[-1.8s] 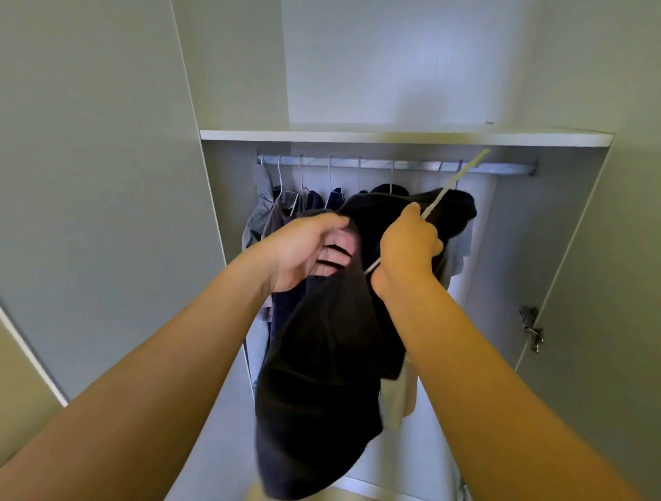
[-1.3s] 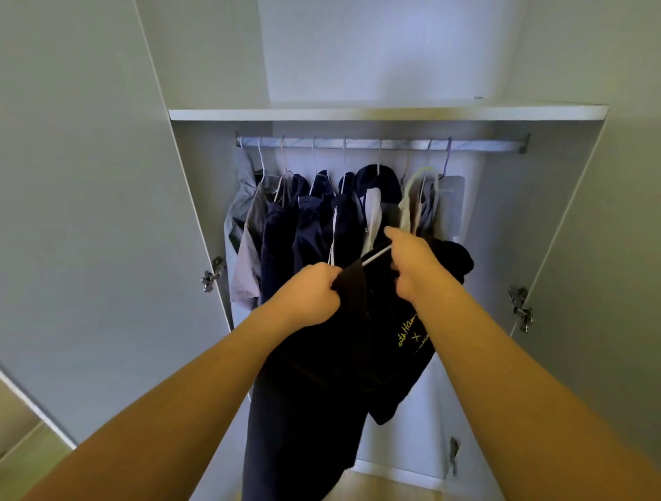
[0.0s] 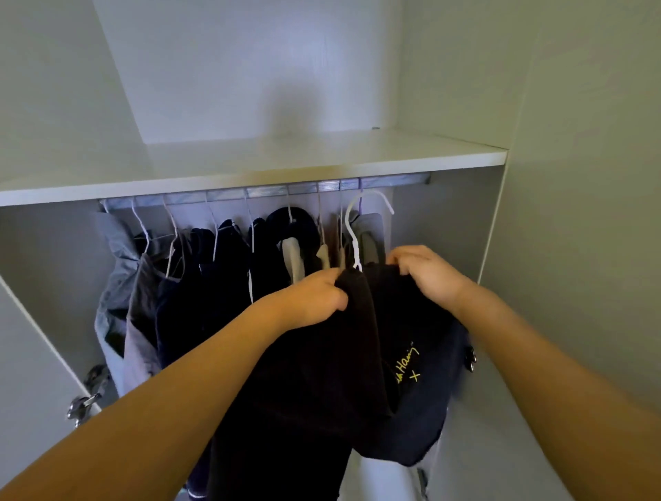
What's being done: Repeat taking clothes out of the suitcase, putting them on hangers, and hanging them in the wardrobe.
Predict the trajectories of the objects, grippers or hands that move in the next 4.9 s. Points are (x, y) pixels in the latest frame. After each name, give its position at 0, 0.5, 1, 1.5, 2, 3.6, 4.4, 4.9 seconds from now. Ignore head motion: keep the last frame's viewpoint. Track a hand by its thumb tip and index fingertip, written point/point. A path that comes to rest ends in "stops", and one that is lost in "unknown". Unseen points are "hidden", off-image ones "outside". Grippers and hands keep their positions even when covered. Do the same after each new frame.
black T-shirt with yellow print: (336, 382) (396, 335) (431, 304) (445, 337) (450, 359) (390, 270) (394, 278) (394, 277)
white wire hanger: (359, 271) (407, 229) (446, 205) (471, 223) (458, 253) (409, 193) stops
left hand: (341, 303)/(355, 295) (389, 271)/(401, 274) (430, 253)/(435, 248) (457, 271)/(470, 266) (451, 284)/(467, 280) (394, 228)/(396, 227) (402, 232)/(394, 234) (395, 227)/(391, 233)
right hand: (394, 265)/(394, 276) (412, 251)/(400, 251) (422, 221)/(416, 226) (439, 224)/(430, 231) (456, 244)/(448, 247) (405, 205)/(396, 208) (414, 231)/(408, 228) (408, 233)/(407, 223)

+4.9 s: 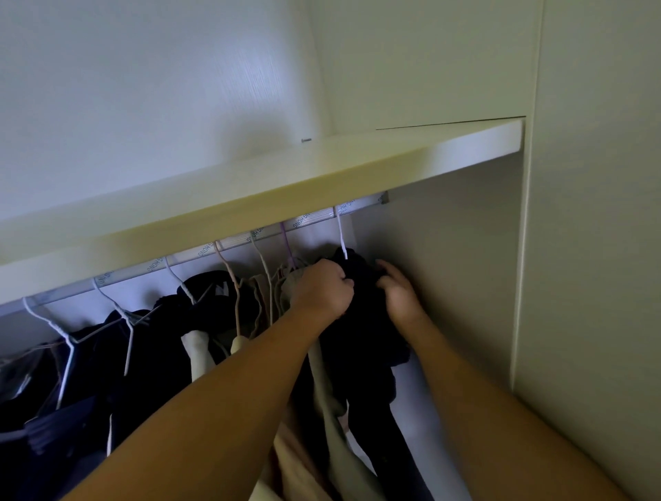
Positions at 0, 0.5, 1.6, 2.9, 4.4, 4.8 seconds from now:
black T-shirt with yellow print: (367, 356) (352, 340) (350, 356) (379, 366) (389, 378) (386, 369)
left hand: (351, 278)/(347, 289) (320, 252)/(326, 266) (330, 255)/(335, 250) (351, 271)/(340, 269) (356, 279)/(347, 248) (356, 276)/(345, 264)
right hand: (374, 280)/(371, 263) (351, 257)/(341, 266) (360, 278)/(353, 255) (375, 273)/(371, 264) (379, 312)/(357, 303) (381, 299)/(366, 302)

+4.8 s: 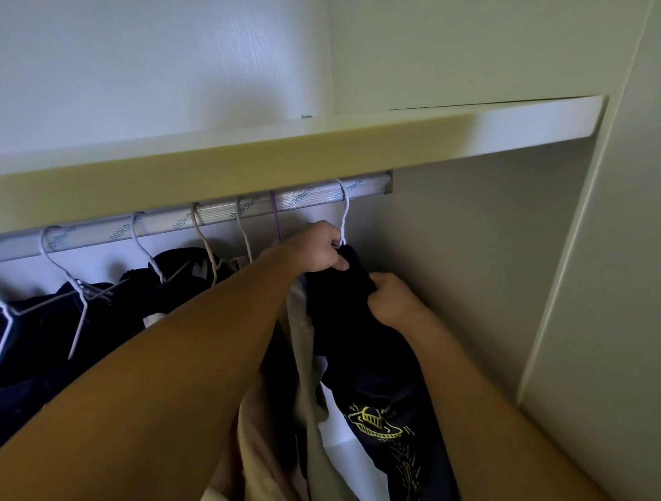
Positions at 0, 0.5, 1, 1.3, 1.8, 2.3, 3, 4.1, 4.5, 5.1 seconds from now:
black T-shirt with yellow print: (372, 372) (377, 384) (380, 399) (377, 403) (377, 387) (376, 356) (382, 362) (391, 365) (391, 367) (390, 351)
white wire hanger: (343, 243) (344, 248) (346, 251) (344, 252) (344, 251) (349, 224) stops
left hand: (349, 268)/(339, 255) (348, 275)/(343, 256) (347, 265)/(336, 244) (332, 271)/(323, 248) (343, 253)/(342, 234) (326, 257)/(332, 254) (343, 250)/(340, 257) unknown
right hand: (372, 296)/(357, 298) (375, 297)/(365, 300) (384, 276)/(372, 278) (375, 290)/(369, 287) (384, 294)/(382, 298) (372, 226)/(366, 230) (360, 240)/(366, 250) (366, 260)/(368, 271) (368, 257)/(365, 265) (379, 257)/(375, 264)

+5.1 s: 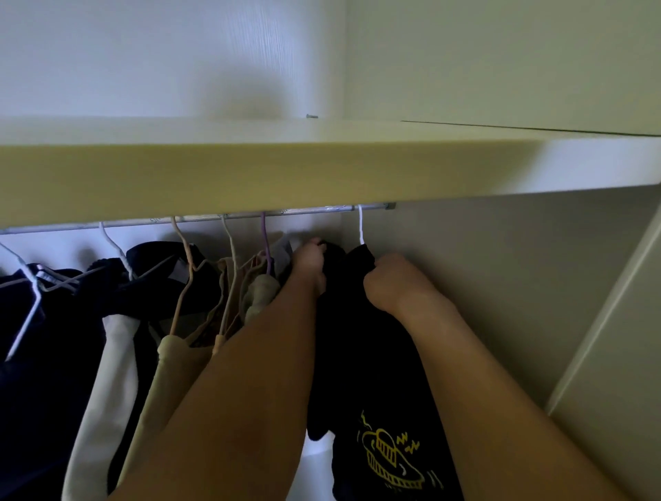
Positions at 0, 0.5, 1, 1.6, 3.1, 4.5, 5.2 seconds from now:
black T-shirt with yellow print: (374, 377) (365, 392) (350, 395) (357, 393) (366, 392) (372, 407) (344, 399)
white wire hanger: (362, 243) (362, 243) (365, 251) (359, 252) (362, 260) (356, 232) (356, 232)
left hand: (324, 248)/(330, 240) (343, 269)/(349, 281) (319, 251)/(322, 249) (322, 271)/(334, 279) (352, 279)/(342, 272) (361, 331)/(351, 300) (334, 294)/(336, 293)
right hand: (373, 276)/(368, 282) (373, 274)/(369, 277) (357, 273)/(360, 296) (358, 285)/(348, 291) (374, 280)/(371, 296) (346, 266)/(349, 269) (358, 281)/(352, 280)

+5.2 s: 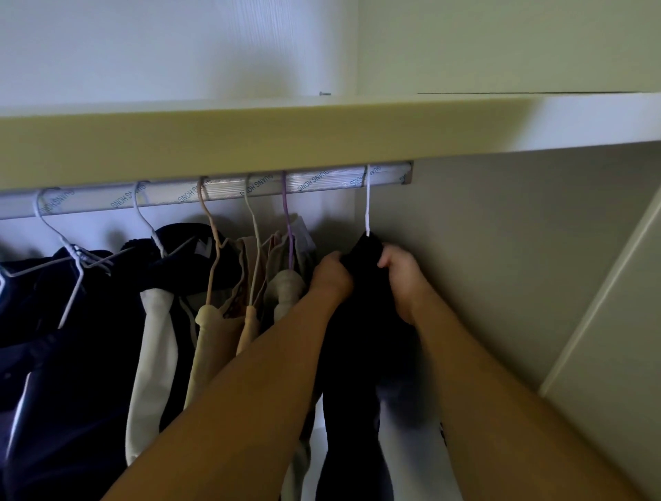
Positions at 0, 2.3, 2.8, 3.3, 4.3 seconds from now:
black T-shirt with yellow print: (362, 367) (344, 336) (341, 337) (374, 345) (369, 443)
white wire hanger: (368, 234) (368, 234) (368, 234) (368, 234) (353, 230)
left hand: (351, 269)/(352, 268) (352, 208)/(358, 218) unknown
right hand: (374, 255)/(369, 254) (365, 225)/(361, 243) (379, 248)/(375, 251) (380, 253)/(369, 254) (364, 314)/(376, 301)

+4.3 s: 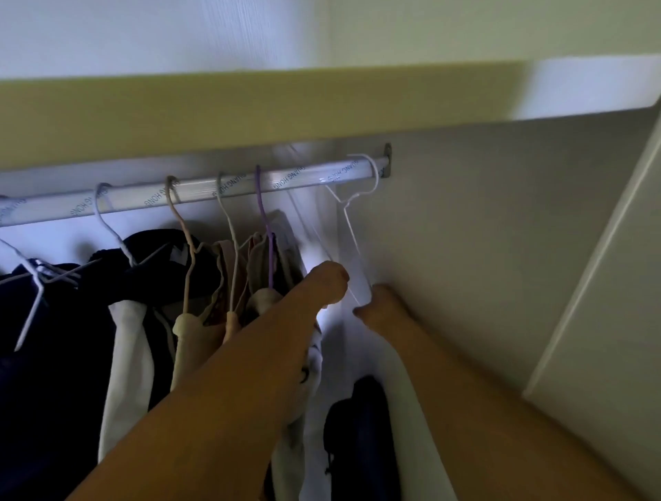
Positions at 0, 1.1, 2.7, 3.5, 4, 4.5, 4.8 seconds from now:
black T-shirt with yellow print: (364, 444) (364, 444) (364, 444) outside outside outside outside
white wire hanger: (336, 227) (316, 272) outside outside outside outside outside
left hand: (335, 280)/(343, 276) (312, 235)/(325, 242) outside outside outside outside outside
right hand: (351, 312)/(363, 298) (321, 268)/(326, 266) outside outside unknown

